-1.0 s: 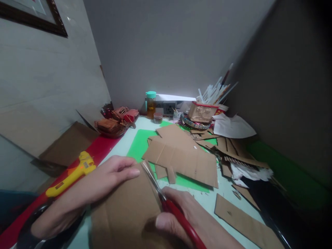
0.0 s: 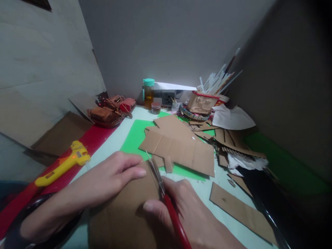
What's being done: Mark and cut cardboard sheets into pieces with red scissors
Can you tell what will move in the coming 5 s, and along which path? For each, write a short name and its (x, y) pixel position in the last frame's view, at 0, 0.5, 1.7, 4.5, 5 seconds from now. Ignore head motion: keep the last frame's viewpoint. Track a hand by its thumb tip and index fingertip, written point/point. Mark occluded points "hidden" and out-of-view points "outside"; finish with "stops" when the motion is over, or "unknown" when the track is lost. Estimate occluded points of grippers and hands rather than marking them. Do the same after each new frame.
plain cardboard sheet: (127, 211) (127, 213) (133, 220) (128, 131) (126, 128)
left hand: (149, 167)/(142, 180) (149, 169)/(136, 182) (154, 175)/(141, 188) (90, 123)/(89, 115) unknown

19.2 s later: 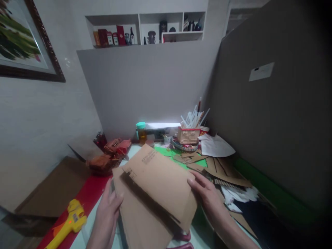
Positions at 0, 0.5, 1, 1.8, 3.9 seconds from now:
plain cardboard sheet: (141, 225) (140, 239) stops
stack of printed cardboard pieces: (161, 185) (158, 192) (156, 195) (154, 194) (150, 192)
left hand: (125, 186)/(113, 177) (110, 181)/(116, 173) (121, 184)/(116, 174) (123, 182)/(119, 173) (109, 184)/(113, 179)
right hand: (186, 177)/(184, 172) (191, 179)/(186, 172) (196, 173)/(185, 168) (192, 174)/(184, 172) (176, 191)/(174, 182)

